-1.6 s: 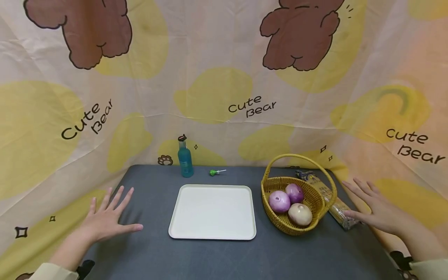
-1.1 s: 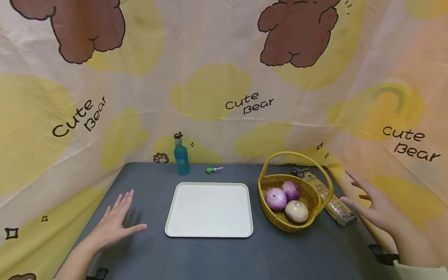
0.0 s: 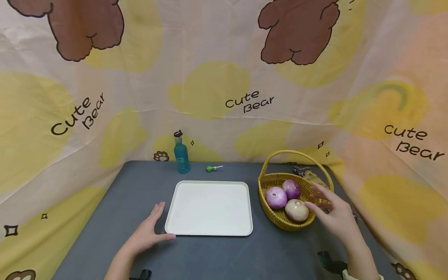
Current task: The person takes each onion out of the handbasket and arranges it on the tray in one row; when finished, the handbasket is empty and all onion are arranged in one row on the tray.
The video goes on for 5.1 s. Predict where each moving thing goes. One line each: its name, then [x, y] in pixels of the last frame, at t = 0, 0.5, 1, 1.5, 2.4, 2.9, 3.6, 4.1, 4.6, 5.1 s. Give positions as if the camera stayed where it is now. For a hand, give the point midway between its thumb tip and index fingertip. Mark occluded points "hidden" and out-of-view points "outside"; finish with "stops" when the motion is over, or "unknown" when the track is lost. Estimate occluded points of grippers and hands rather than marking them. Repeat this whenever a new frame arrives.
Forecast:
white onion with purple patch: [297, 210] [297, 210] [295, 209] [293, 207] [281, 197] [269, 191] [254, 191] [246, 192] [237, 192] [229, 193]
right hand: [306, 194] [290, 200] [288, 207] [289, 208] [278, 197] [265, 192] [251, 192] [242, 192] [233, 192] [226, 192]

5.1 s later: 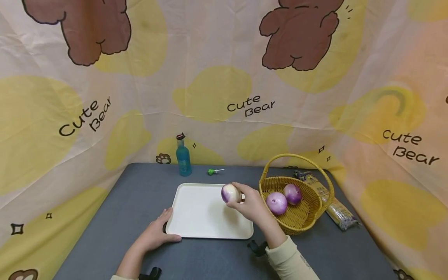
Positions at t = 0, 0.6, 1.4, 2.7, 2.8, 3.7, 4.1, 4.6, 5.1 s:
white onion with purple patch: [230, 194] [223, 195] [215, 194] [196, 195] [196, 195] [188, 199] [187, 199] [184, 201] [184, 202]
right hand: [227, 194] [218, 195] [210, 194] [192, 195] [191, 195] [184, 199] [183, 201] [183, 200] [191, 196]

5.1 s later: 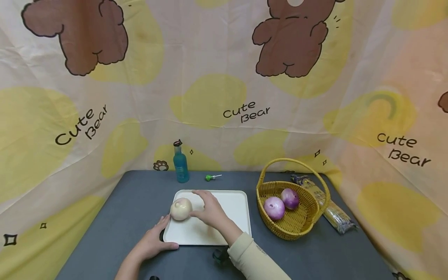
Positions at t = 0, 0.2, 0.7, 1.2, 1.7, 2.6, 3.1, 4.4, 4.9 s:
right hand: [188, 202] [193, 201] [204, 196] [219, 193] [230, 192] [254, 190] [267, 193] [271, 205] [270, 205]

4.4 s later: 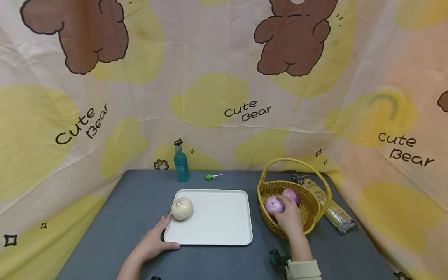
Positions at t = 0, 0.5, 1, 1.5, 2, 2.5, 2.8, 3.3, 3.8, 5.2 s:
light purple onion: [274, 206] [273, 206] [273, 202] [272, 197] [265, 196] [256, 195] [250, 195] [241, 195] [232, 195] [211, 204]
right hand: [272, 205] [271, 205] [272, 201] [270, 196] [263, 195] [253, 195] [248, 195] [238, 195] [227, 195] [207, 203]

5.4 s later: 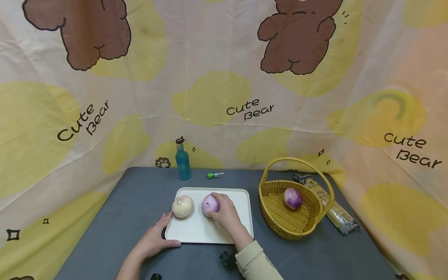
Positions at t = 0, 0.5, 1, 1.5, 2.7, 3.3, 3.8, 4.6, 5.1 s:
right hand: [206, 203] [206, 202] [206, 203] [212, 199] [237, 188] [255, 187] [265, 187] [282, 186] [286, 192]

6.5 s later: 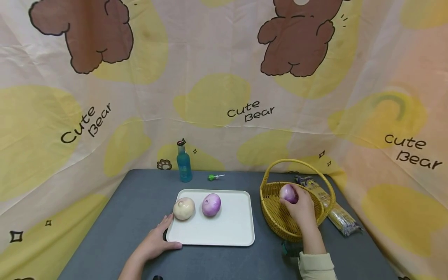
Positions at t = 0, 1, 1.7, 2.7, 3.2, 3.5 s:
dark purple onion: [289, 194] [271, 193] [254, 194] [238, 203] [235, 204] [234, 204]
right hand: [284, 192] [265, 192] [247, 194] [231, 202] stops

